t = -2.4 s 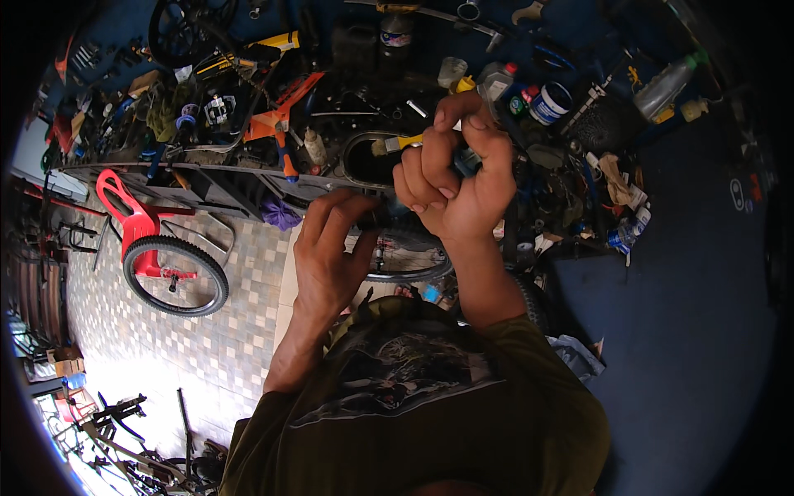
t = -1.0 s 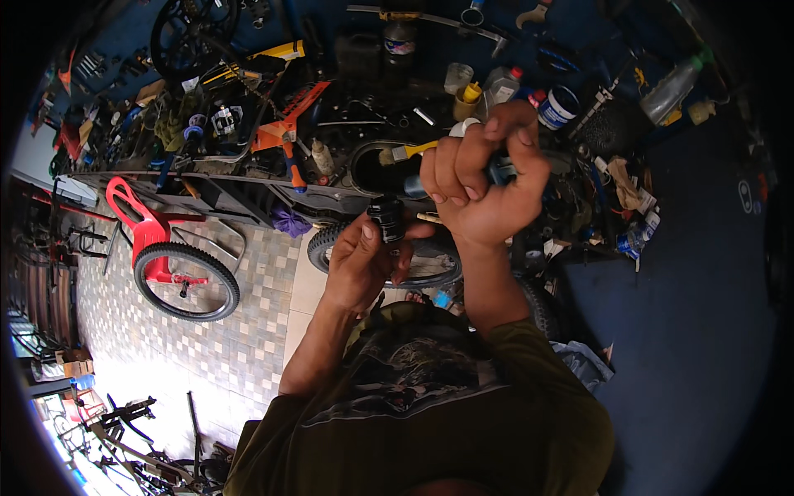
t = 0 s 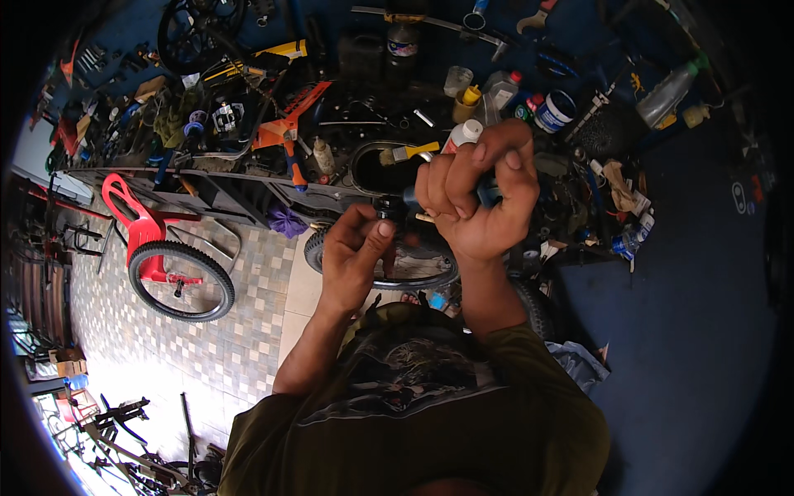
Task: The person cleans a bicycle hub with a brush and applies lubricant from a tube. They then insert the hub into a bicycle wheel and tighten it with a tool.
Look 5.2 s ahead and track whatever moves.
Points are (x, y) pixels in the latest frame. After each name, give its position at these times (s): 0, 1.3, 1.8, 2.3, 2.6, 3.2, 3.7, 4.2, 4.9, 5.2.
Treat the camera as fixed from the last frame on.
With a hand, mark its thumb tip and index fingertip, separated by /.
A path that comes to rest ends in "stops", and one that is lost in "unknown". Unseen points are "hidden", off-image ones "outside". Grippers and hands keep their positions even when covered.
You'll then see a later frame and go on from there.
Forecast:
black freehub body: (390, 213) (359, 233) (385, 243) (463, 220) (508, 236) (465, 306) (397, 315) (323, 282) (233, 280) (233, 284)
knobby bicycle wheel with disc rotor: (385, 259) (385, 259) (385, 259) (385, 259) (394, 253) (372, 289) (264, 354) (176, 315) (177, 291) (179, 290)
left hand: (389, 221)/(383, 222) (356, 239)/(354, 237) (387, 245)/(387, 243) (464, 224)/(460, 216) (406, 255)/(406, 224) (363, 300)/(369, 277) (236, 383)/(212, 354) (149, 453)/(118, 431) (128, 432)/(104, 412) (129, 433)/(106, 418)
right hand: (516, 156)/(483, 155) (528, 133)/(536, 110) (503, 165)/(510, 144) (461, 233)/(473, 209) (521, 237)/(509, 226) (474, 312)/(471, 300) (407, 322)/(404, 307) (332, 289)/(331, 268) (233, 296)/(237, 271) (235, 300)/(237, 274)

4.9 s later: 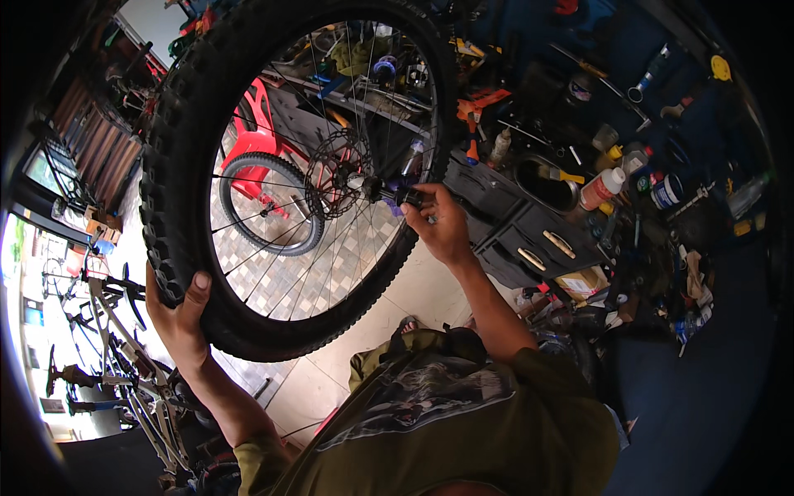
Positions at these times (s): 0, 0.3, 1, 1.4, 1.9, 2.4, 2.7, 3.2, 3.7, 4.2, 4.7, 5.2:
black freehub body: (409, 196) (407, 200) (407, 199) (402, 196) (403, 197) (387, 195) (382, 192) (386, 192) (390, 189) (387, 194) stops
left hand: (200, 272)/(168, 242) (199, 274)/(163, 251) (207, 277)/(164, 252) (198, 275)/(159, 257) (206, 274)/(169, 237) (200, 287)/(167, 261) (199, 276)/(168, 255) (199, 283)/(153, 269) (197, 265)/(154, 243) (192, 275)/(158, 257) (206, 276)/(162, 249) (193, 271)/(166, 248)
right hand: (404, 209)/(414, 191) (402, 214)/(413, 193) (402, 210)/(413, 193) (396, 207)/(408, 192) (393, 208)/(410, 188) (383, 207)/(399, 193) (376, 203)/(397, 204) (396, 181)/(393, 213) (392, 198)/(399, 206) (376, 211)/(396, 190) (377, 203)/(383, 211) (371, 206)/(398, 190)

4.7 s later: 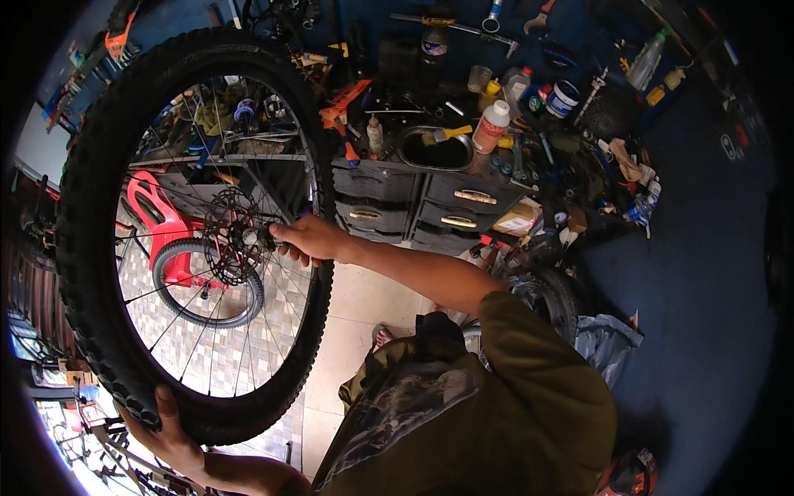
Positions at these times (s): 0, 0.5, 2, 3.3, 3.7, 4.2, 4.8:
black freehub body: (273, 236) (276, 238) (276, 234) (381, 247) (444, 240) (479, 222) (363, 207)
knobby bicycle wheel with disc rotor: (233, 236) (234, 237) (235, 229) (231, 233) (249, 297) (272, 312) (186, 262)
left hand: (159, 386)/(121, 378) (149, 387)/(124, 376) (139, 394)/(97, 390) (126, 376)/(76, 363) (161, 357)/(106, 303) (186, 333)/(144, 275) unknown
right hand: (275, 249)/(286, 252) (268, 255)/(287, 228) (276, 248)/(293, 233) (381, 270)/(368, 236) (435, 261)/(434, 232) (473, 235)/(468, 219) (376, 197)/(344, 196)

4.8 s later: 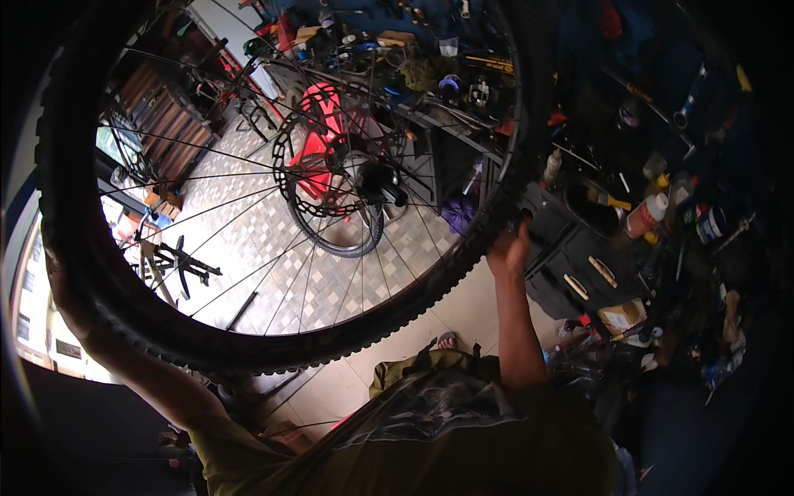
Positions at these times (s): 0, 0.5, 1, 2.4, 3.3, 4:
black freehub body: (516, 221) (565, 250) (612, 282) (639, 198) hidden hidden
knobby bicycle wheel with disc rotor: (347, 167) (358, 183) (406, 273) (479, 288) stops
left hand: (57, 244)/(57, 223) (64, 283)/(77, 255) (353, 250)/(343, 195) (497, 313)/(496, 295) (497, 309)/(495, 291) (500, 308)/(500, 291)
right hand: (531, 218)/(506, 202) (534, 231)/(512, 214) (603, 285)/(610, 276) (637, 205)/(638, 192) (619, 184)/(618, 174) (616, 166)/(616, 161)

